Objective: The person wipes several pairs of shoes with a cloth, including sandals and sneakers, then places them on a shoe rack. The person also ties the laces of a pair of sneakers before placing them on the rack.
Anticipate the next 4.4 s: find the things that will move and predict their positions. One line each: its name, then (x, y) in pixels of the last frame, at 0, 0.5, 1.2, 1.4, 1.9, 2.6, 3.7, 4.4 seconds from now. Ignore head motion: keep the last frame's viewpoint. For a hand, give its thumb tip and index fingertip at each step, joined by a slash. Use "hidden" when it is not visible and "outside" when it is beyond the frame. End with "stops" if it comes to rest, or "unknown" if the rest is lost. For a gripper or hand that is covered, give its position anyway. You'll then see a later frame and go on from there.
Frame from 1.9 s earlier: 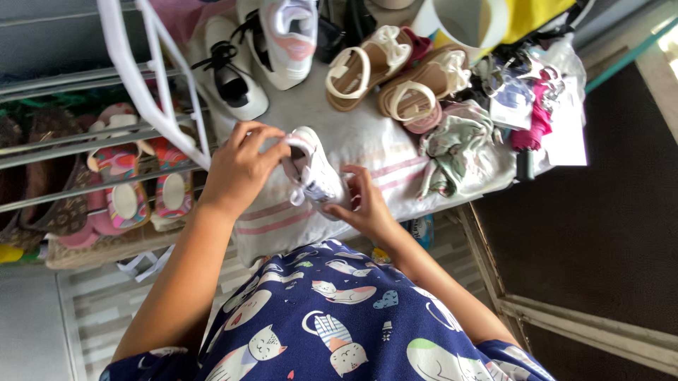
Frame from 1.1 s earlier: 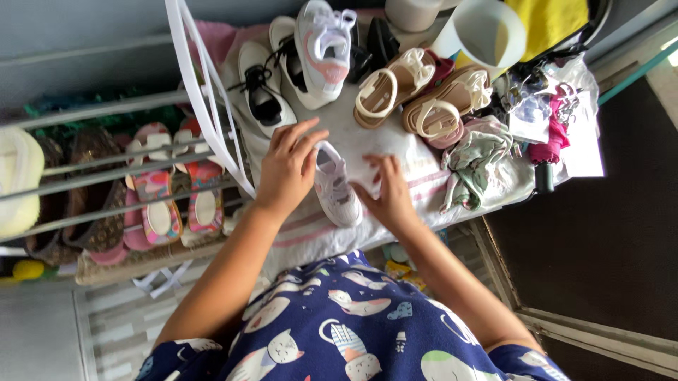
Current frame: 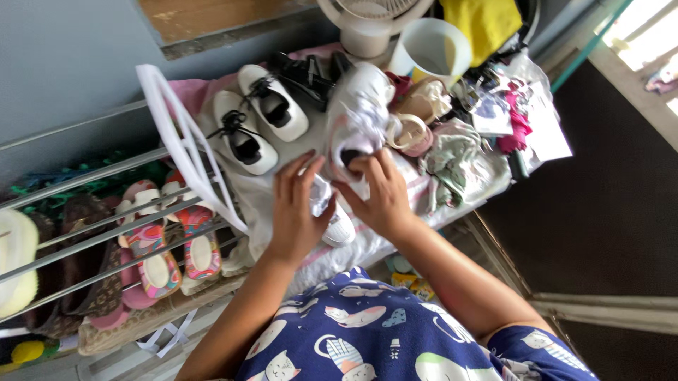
small white sneaker: (357, 119) (395, 177) (392, 184) (399, 193) (400, 192) (409, 189) (423, 174) (385, 201)
crumpled pale green cloth: (452, 161) (452, 161) (452, 161) (455, 158) (443, 176) (450, 181) (426, 200) (477, 150)
left hand: (334, 194)/(318, 159) (375, 216)/(374, 184) (363, 226)/(364, 220) (370, 229)/(366, 221) (375, 213)/(385, 209) (383, 205)/(391, 199) (392, 200)/(391, 186) (348, 215)/(362, 193)
right hand: (336, 184)/(351, 166) (373, 226)/(376, 208) (455, 150)/(470, 144) (465, 142)/(470, 136) (442, 192)/(457, 161) (454, 182)/(455, 161) (428, 217)/(437, 198) (434, 176)/(426, 162)

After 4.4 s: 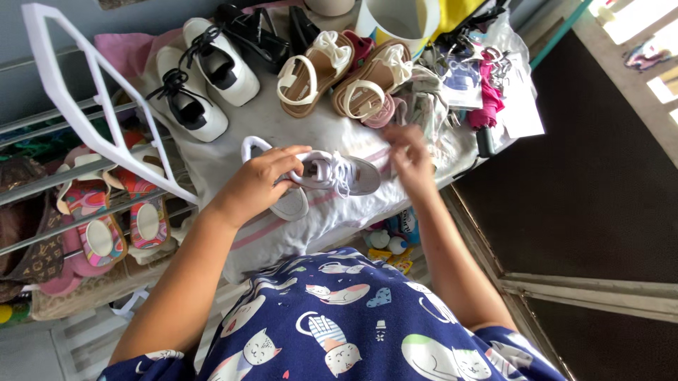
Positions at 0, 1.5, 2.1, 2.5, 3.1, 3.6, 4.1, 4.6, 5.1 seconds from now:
small white sneaker: (334, 174) (325, 162) (332, 151) (336, 148) (339, 147) (341, 149) (335, 152) stops
left hand: (290, 186)/(304, 163) (299, 173)/(304, 148) (313, 174)/(324, 141) (336, 177)/(338, 133) (340, 174)/(339, 133) (342, 174)/(339, 133) (321, 161)/(328, 150) (324, 160)/(327, 152) (324, 165)/(319, 158)
right hand: (391, 150)/(384, 134) (326, 182)/(349, 153) (335, 167)/(355, 145) (350, 164)/(360, 157) (378, 197)/(385, 191) (388, 187)/(395, 179) (379, 244)/(371, 218) (400, 317)/(382, 306) (355, 156)/(339, 142)

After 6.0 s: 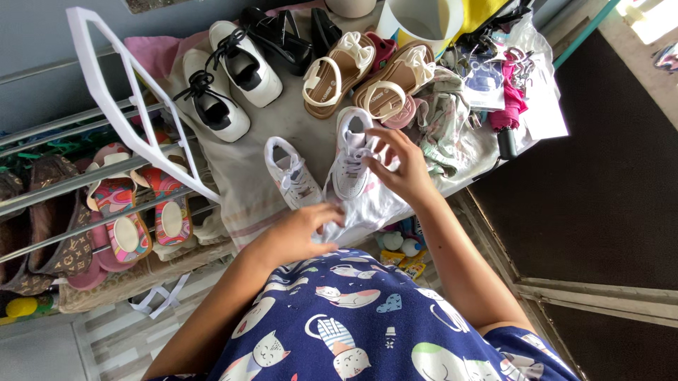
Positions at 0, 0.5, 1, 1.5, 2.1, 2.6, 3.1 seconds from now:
small white sneaker: (293, 177) (293, 177) (289, 190) (268, 179) (271, 181) (270, 187) (272, 192)
left hand: (337, 250)/(342, 227) (282, 182)/(279, 176) (287, 181)/(281, 167) (283, 177)/(281, 167) (285, 174)/(289, 162) (288, 180)/(286, 171) (285, 191)/(277, 184)
right hand: (368, 160)/(369, 134) (408, 182)/(409, 163) (315, 175)/(309, 165) (288, 190)/(301, 182) (306, 251)/(309, 249) (311, 221)/(310, 204) (313, 224)/(299, 196)

